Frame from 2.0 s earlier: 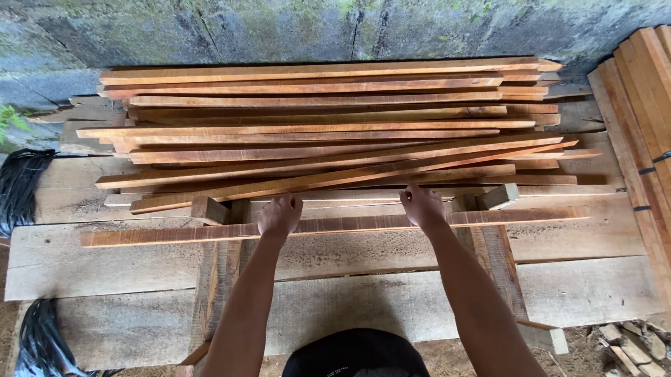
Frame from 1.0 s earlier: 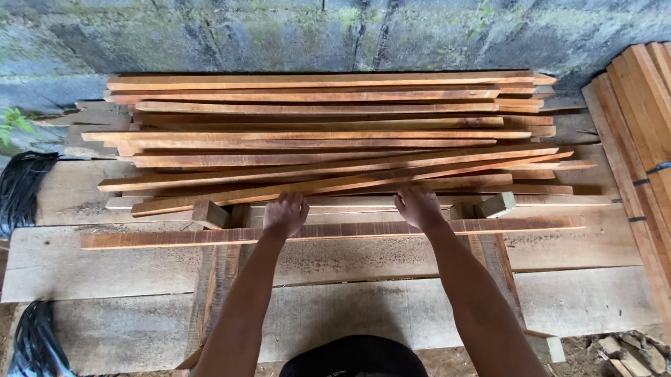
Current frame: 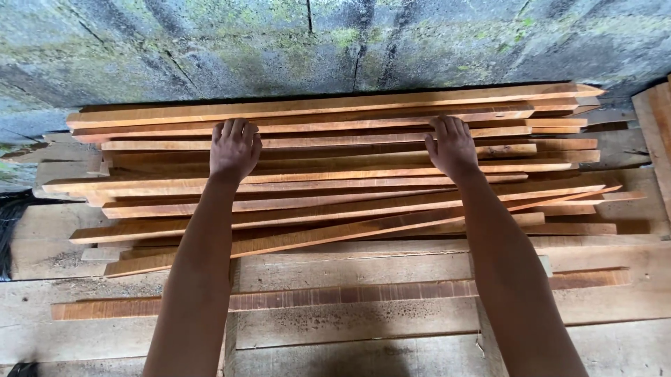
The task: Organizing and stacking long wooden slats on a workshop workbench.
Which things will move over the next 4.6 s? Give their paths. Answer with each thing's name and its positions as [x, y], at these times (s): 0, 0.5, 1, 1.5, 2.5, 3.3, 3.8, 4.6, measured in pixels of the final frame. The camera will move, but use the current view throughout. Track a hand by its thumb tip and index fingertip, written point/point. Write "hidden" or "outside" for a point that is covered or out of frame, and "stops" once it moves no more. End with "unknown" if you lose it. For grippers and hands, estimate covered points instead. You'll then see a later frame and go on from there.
long golden-orange wooden slat: [323, 106] [324, 110] [327, 130] [320, 157] [334, 244] [344, 286] [337, 304] [337, 301]
left hand: [256, 136]/[252, 131] [244, 114]/[239, 96] [249, 143]/[240, 124] [248, 176]/[226, 151] [230, 268]/[219, 268] [269, 312]/[245, 303] [276, 329]/[262, 311] [258, 328]/[250, 316]
right hand: [425, 135]/[435, 122] [422, 106]/[433, 90] [429, 132]/[438, 115] [438, 172]/[452, 147] [482, 263]/[492, 257] [452, 308]/[462, 298] [436, 327]/[440, 310] [437, 316]/[439, 305]

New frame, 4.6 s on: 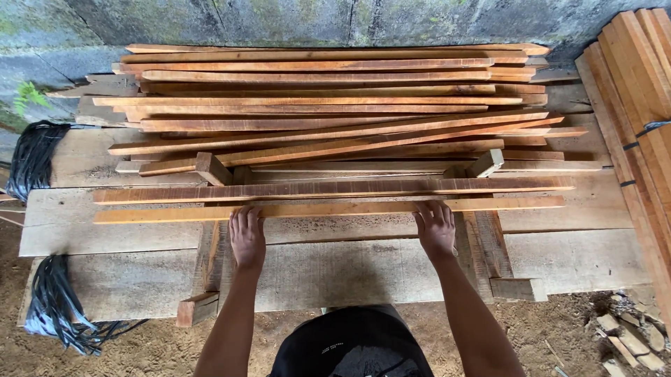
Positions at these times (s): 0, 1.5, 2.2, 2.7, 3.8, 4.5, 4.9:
left hand: [266, 217]/[259, 208] [292, 187]/[282, 186] [290, 187]/[280, 188] [276, 170]/[269, 173] [273, 147]/[264, 141] [271, 156]/[264, 141] [267, 150]/[261, 132]
right hand: [414, 212]/[415, 202] [391, 191]/[402, 179] [395, 178]/[405, 184] [396, 163]/[404, 162] [393, 134]/[405, 124] [393, 138]/[406, 124] [403, 135]/[408, 112]

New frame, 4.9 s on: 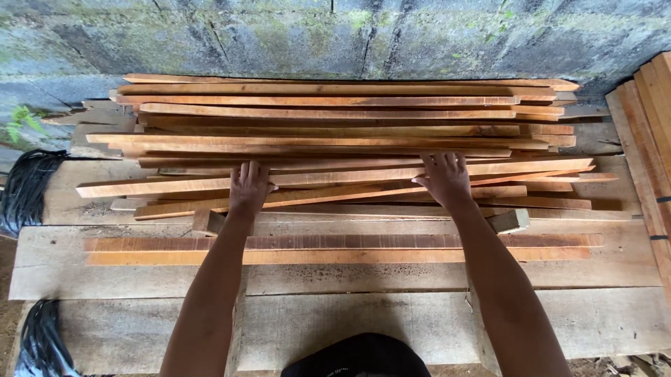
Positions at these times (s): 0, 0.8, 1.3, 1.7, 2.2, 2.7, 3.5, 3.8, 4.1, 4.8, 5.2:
long orange-brown wooden slat: [338, 177] [338, 201] [333, 215] [337, 230] [338, 248] [339, 249] [338, 245] [339, 249] [337, 251] [342, 244] [341, 245]
left hand: [270, 190]/[264, 173] [262, 213]/[246, 188] [254, 222]/[251, 199] [272, 240]/[252, 225] [276, 263]/[261, 243] [278, 267]/[264, 247] [299, 263]/[284, 232] [303, 264]/[282, 236] [300, 268]/[280, 238] [329, 263]/[318, 232] [327, 243]/[316, 235]
right hand: [419, 179]/[426, 155] [448, 211]/[465, 188] [473, 227]/[477, 216] [449, 241]/[459, 226] [436, 263]/[443, 245] [432, 262]/[440, 249] [400, 266]/[414, 231] [404, 265]/[418, 234] [405, 263]/[419, 235] [375, 261]/[385, 232] [372, 244]/[385, 235]

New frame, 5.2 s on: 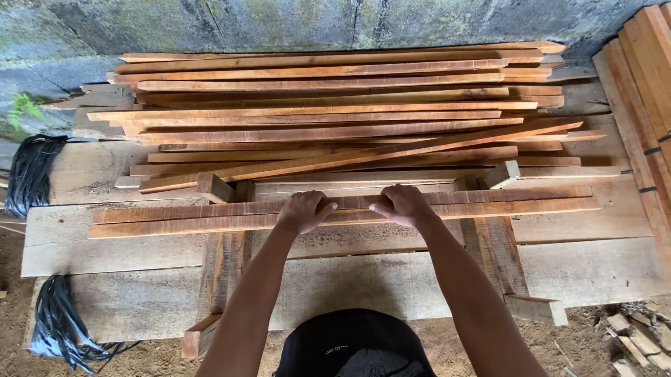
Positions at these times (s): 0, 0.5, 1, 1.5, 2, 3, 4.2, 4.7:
long golden-orange wooden slat: [344, 218] [338, 203] stops
long orange-brown wooden slat: [344, 218] [338, 203] stops
dark reddish wooden slat: [331, 132] [331, 132] [331, 132] [327, 118] [329, 122] stops
long pale pointed wooden slat: [313, 110] [313, 110] [313, 110] [313, 110] [313, 110] [310, 113] [338, 135] [338, 119]
left hand: [331, 210]/[320, 204] [326, 200]/[316, 211] [313, 187]/[303, 196] [284, 137]/[281, 123] [292, 136]/[284, 128] [281, 121]/[275, 108] [264, 152]/[247, 135] [260, 128]/[240, 114]
right hand: [374, 210]/[386, 202] [375, 198]/[390, 211] [387, 184]/[395, 188] [398, 127]/[397, 120] [391, 131]/[397, 116] [396, 116]/[406, 100] [418, 138]/[427, 114] [452, 131]/[470, 112]

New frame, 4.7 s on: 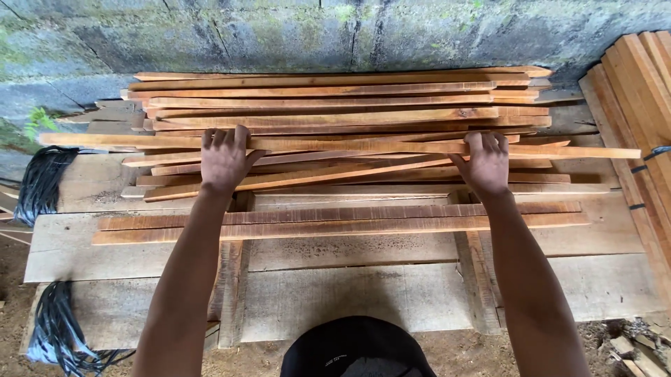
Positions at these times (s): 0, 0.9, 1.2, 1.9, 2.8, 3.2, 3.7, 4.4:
long pale pointed wooden slat: [340, 146] [334, 198] [338, 211] [335, 240] [340, 235] stops
left hand: [263, 153]/[244, 140] [253, 197]/[249, 196] [280, 226]/[262, 203] [284, 249]/[270, 234] [273, 246]/[265, 234] [280, 245]/[270, 234] [307, 224]/[292, 205] [305, 214]/[290, 211]
right hand: [451, 158]/[468, 141] [451, 206]/[458, 205] [431, 223]/[444, 202] [418, 248]/[424, 232] [418, 239]/[421, 229] [413, 241]/[420, 227] [401, 232]/[408, 199] [401, 234]/[408, 203]

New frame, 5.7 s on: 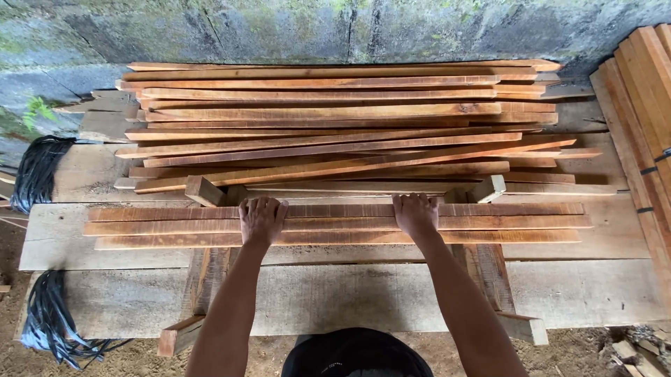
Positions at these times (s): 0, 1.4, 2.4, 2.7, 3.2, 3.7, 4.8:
light orange wooden slat: [317, 140] [306, 139] [310, 143] [316, 145] [315, 147] [318, 157] [327, 206]
left hand: [286, 203]/[277, 209] [259, 151]/[264, 144] [262, 152]/[259, 143] [267, 161]/[261, 154] [262, 157]/[259, 142] [277, 166]/[266, 143] [277, 214]/[270, 196]
right hand: [394, 197]/[403, 208] [402, 150]/[404, 142] [397, 143]/[403, 132] [398, 147]/[406, 134] [416, 146]/[421, 139] [441, 161]/[441, 152] [429, 214]/[436, 196]

